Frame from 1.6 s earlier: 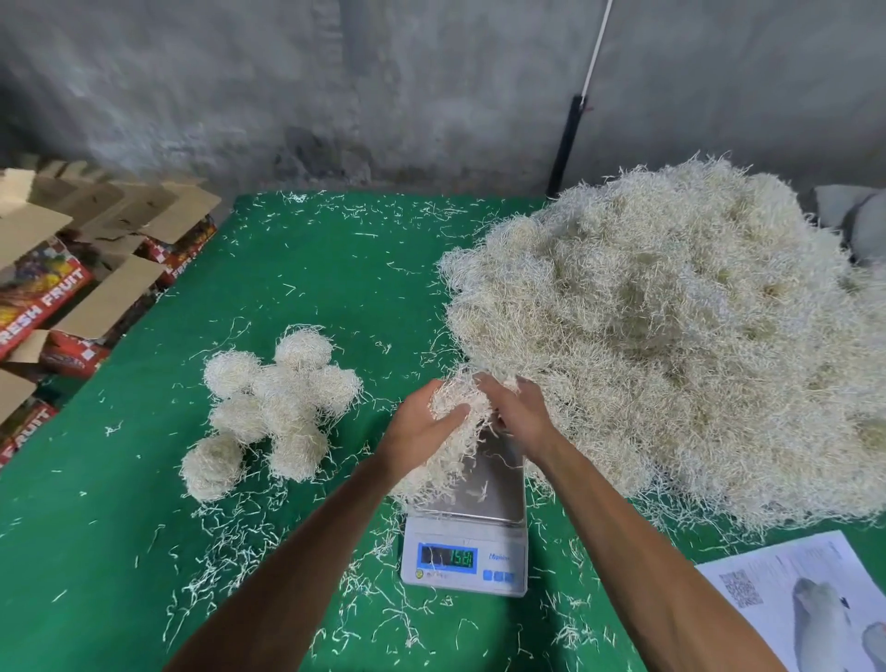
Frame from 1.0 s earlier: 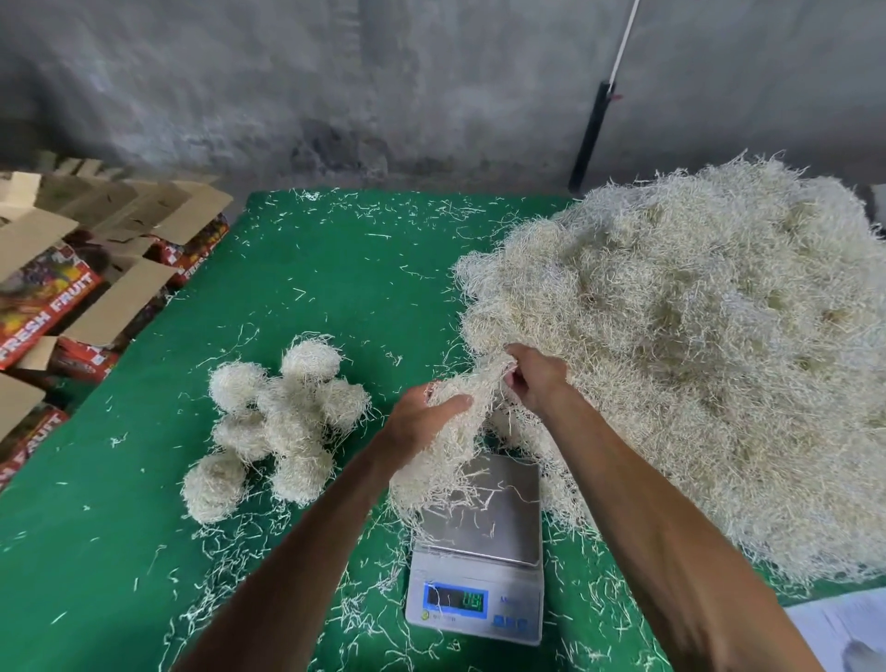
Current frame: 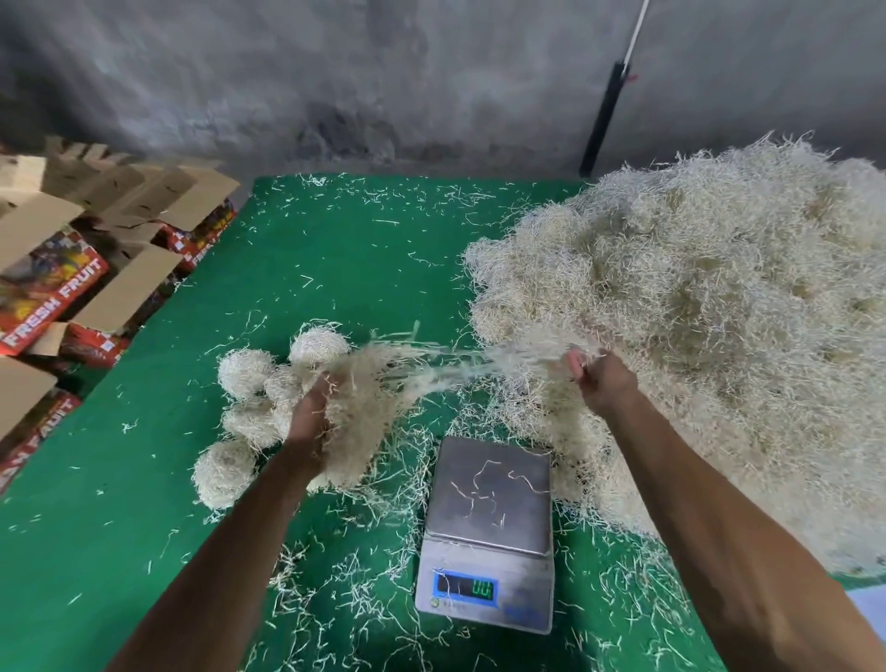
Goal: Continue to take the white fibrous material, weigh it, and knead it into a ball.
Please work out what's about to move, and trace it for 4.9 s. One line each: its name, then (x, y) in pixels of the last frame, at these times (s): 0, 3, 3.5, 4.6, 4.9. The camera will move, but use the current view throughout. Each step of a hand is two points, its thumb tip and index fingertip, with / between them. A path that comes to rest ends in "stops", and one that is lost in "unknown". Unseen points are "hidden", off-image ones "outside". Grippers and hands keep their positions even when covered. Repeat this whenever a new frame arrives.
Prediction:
white fiber clump: (357, 413) (450, 401) (489, 481) (492, 474) (474, 483)
left hand: (349, 372)/(359, 385) (444, 387)/(462, 405) (435, 437)/(429, 455) (444, 431)/(441, 439) (458, 441)/(447, 453)
right hand: (590, 361)/(594, 356) (480, 366)/(480, 350) (490, 437)/(522, 428) (509, 413)/(540, 402) (459, 477)/(499, 432)

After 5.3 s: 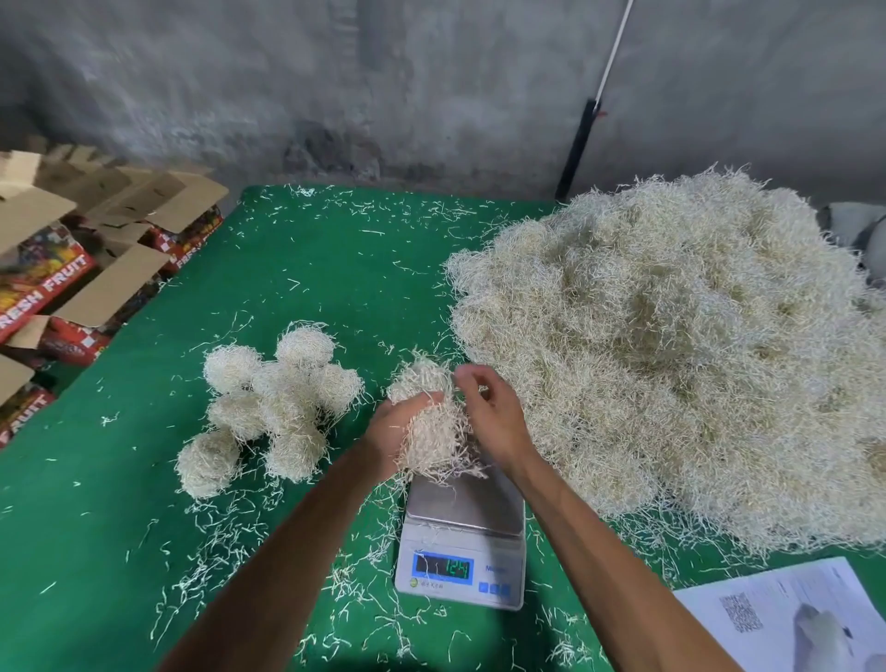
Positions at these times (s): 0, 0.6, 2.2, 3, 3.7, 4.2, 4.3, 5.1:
white fiber clump: (431, 420) (417, 440) (340, 437) (419, 457) (422, 444) (467, 472) stops
left hand: (447, 394)/(443, 408) (436, 428)/(396, 403) (342, 412)/(361, 415) (420, 429)/(430, 436) (439, 422)/(413, 429) (441, 465)/(436, 437) (447, 466)/(436, 440) (441, 442)/(435, 423)
right hand: (460, 371)/(454, 366) (502, 352)/(509, 382) (536, 366)/(521, 390) (455, 400)/(473, 428) (476, 378)/(485, 402) (506, 457)/(518, 471) (510, 465)/(518, 478) (514, 432)/(521, 444)

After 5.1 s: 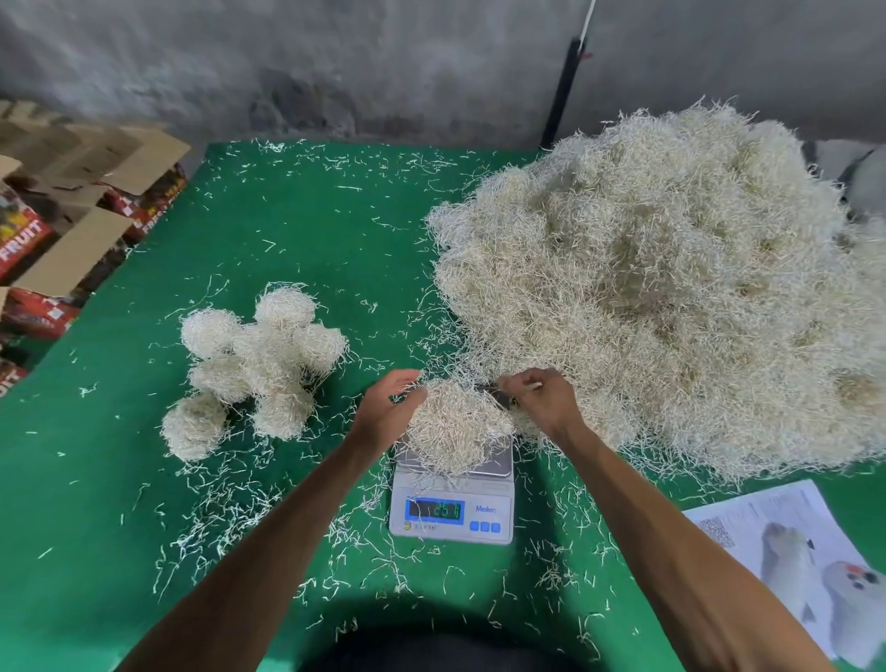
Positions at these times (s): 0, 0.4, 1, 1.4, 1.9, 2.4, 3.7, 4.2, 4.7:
white fiber clump: (455, 424) (455, 424) (455, 424) (455, 424) (470, 419) (438, 396) (312, 375) (302, 387) (361, 378)
left hand: (427, 391)/(421, 374) (424, 391)/(415, 375) (425, 390)/(415, 376) (429, 392)/(417, 377) (487, 449)/(487, 383) (447, 390)/(433, 348) (325, 370)/(307, 362) (292, 389)/(277, 391) (347, 364)/(335, 372)
right hand: (499, 379)/(507, 390) (494, 386)/(504, 398) (494, 388)/(501, 400) (493, 390)/(500, 403) (488, 405)/(491, 407) (518, 353)/(516, 352) (529, 311)/(556, 335) (588, 342)/(579, 334) (525, 330)/(522, 346)

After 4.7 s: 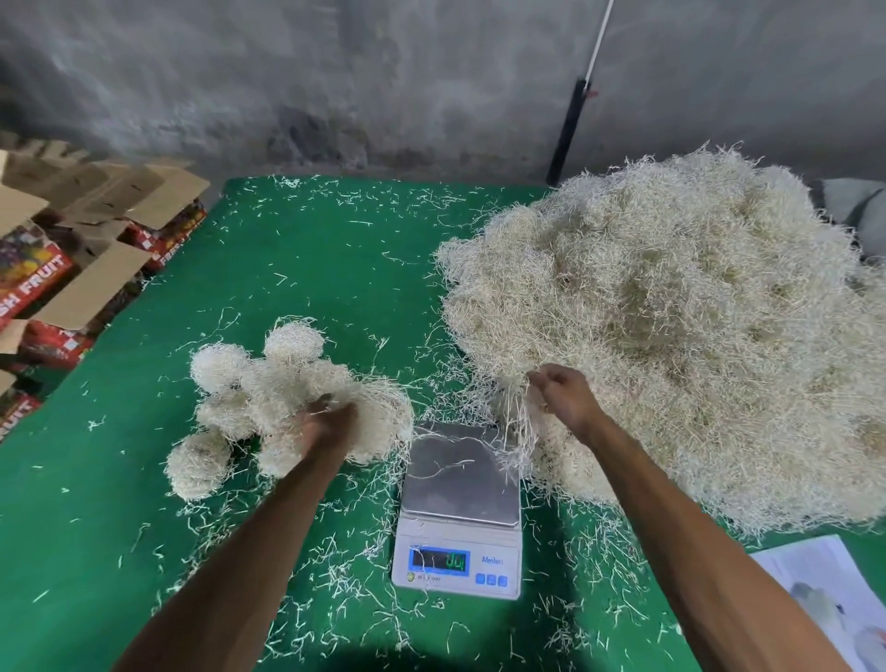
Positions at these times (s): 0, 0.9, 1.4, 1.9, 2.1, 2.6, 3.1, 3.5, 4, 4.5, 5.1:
white fiber clump: (367, 418) (423, 400) (431, 405) (439, 412) (446, 425) (442, 435) (447, 431) (452, 462) stops
right hand: (533, 373)/(530, 390) (476, 437)/(468, 427) (550, 418)/(543, 411) (449, 384)/(434, 399) (433, 415)/(437, 398) (435, 429)/(429, 404) (462, 425)/(475, 395) (483, 414)/(488, 424) (485, 425)/(487, 432) (484, 426)/(488, 434) (452, 429)/(477, 407)

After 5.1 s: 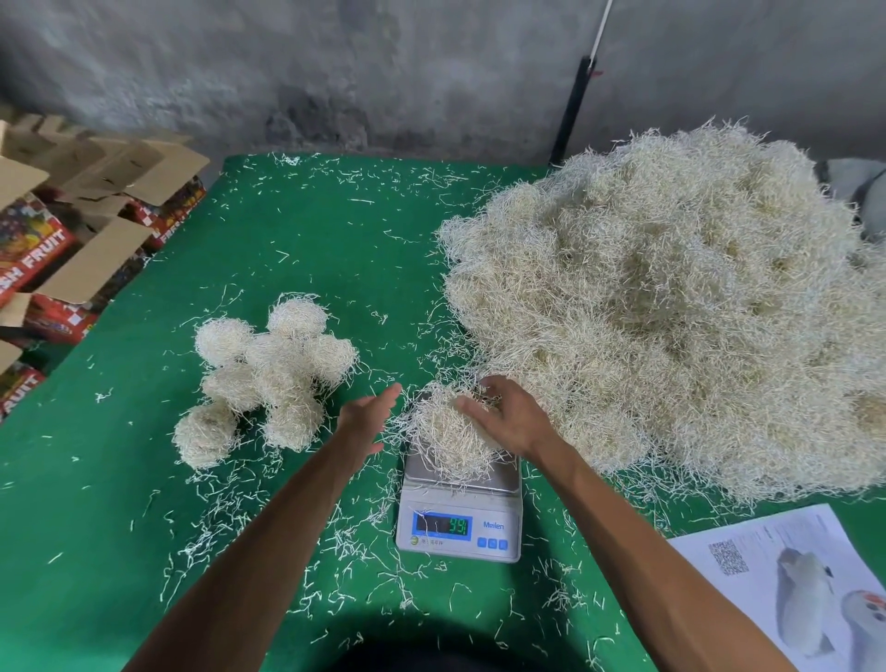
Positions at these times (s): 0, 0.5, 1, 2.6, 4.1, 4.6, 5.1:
white fiber clump: (451, 432) (419, 430) (405, 381) (403, 353) (402, 357) (413, 344) (253, 302)
left hand: (400, 387)/(395, 405) (423, 369)/(401, 374) (382, 373)/(412, 372) (416, 334)/(426, 347) (401, 337)/(412, 339) (397, 306)/(406, 307) (265, 309)/(316, 325)
right hand: (455, 397)/(480, 378) (413, 421)/(419, 385) (375, 375)/(398, 342) (387, 331)/(381, 311) (400, 337)/(384, 321) (389, 316)/(380, 293) (412, 370)/(411, 352)

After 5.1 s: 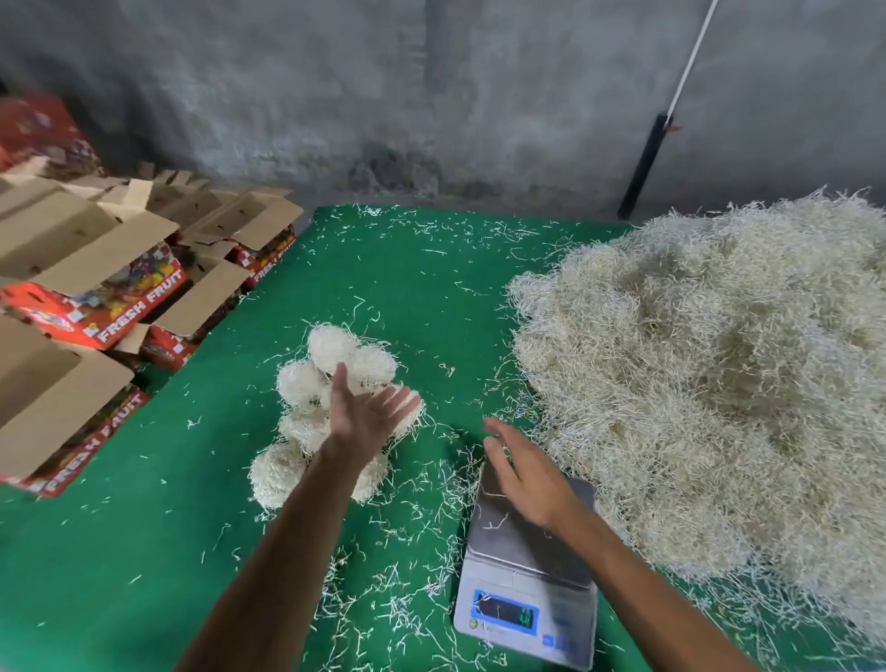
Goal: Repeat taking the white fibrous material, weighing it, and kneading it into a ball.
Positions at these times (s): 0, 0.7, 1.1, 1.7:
white fiber clump: (331, 346) (343, 324) stops
white fiber clump: hidden hidden (571, 408) (579, 308)
left hand: (349, 365)/(393, 381) (567, 361)/(571, 366) (557, 368)/(560, 372) (576, 349)/(543, 259)
right hand: (488, 441)/(485, 419) (569, 392)/(587, 370) (569, 419)/(584, 395) (595, 245)/(597, 241)

